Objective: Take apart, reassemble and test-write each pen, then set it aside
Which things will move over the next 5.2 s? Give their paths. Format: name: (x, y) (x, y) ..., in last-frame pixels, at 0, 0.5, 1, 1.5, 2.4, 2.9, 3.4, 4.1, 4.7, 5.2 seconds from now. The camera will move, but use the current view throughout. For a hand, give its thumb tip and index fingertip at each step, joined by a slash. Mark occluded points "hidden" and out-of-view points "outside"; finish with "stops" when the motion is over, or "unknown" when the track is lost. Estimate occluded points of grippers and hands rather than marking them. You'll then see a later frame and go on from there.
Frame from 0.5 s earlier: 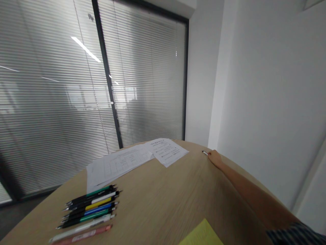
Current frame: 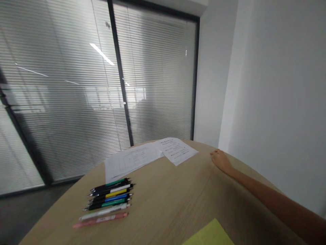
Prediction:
white pen with black grip: (113, 191) (113, 191) hidden hidden (123, 168) (126, 184) (131, 190) (132, 182) (128, 185) (128, 185)
right hand: (213, 157)/(210, 156) (204, 228)/(192, 212) (204, 224)/(193, 213) (205, 225)/(193, 213) stops

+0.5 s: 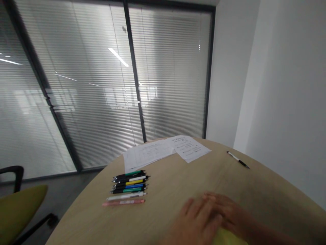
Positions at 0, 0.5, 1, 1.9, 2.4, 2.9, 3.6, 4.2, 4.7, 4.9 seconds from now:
white pen with black grip: (131, 180) hidden hidden (139, 159) (143, 174) (147, 179) (148, 172) (144, 175) stops

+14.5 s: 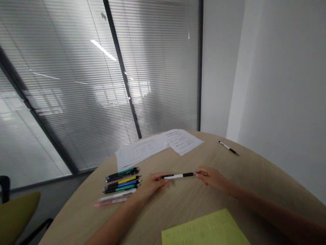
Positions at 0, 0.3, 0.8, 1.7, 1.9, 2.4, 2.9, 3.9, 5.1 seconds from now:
small metal pen tip cone: (195, 174) (196, 175) (196, 174) (196, 176) (197, 177) (197, 174) (199, 178) (196, 174) (199, 168)
left hand: (169, 180)/(172, 177) (171, 180)/(172, 185) (170, 177)/(171, 186) (163, 173)/(170, 173) (164, 174)/(171, 174) (168, 177)/(173, 178) (170, 178)/(172, 184) (169, 178)/(169, 185) (166, 175)/(167, 181)
right hand: (197, 175)/(196, 178) (195, 174)/(198, 181) (195, 173)/(197, 180) (194, 177)/(197, 181) (195, 177)/(197, 181) (195, 175)/(197, 178) (196, 171)/(199, 182) (195, 175)/(195, 178) (199, 171)/(197, 171)

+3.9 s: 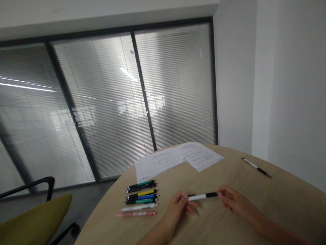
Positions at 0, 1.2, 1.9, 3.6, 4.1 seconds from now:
white pen with black grip: (202, 197) (199, 193) (194, 190) (195, 190) (192, 188)
small metal pen tip cone: (219, 194) (222, 187) (218, 172) (219, 176) hidden
thin pen refill: hidden (217, 188) (209, 185) (213, 184) (212, 181)
left hand: (189, 194)/(189, 202) (186, 191)/(187, 198) (183, 188)/(185, 196) stops
right hand: (217, 195)/(218, 199) (222, 191)/(220, 190) (221, 175)/(219, 176) (216, 185)/(215, 185) (218, 181)/(217, 180)

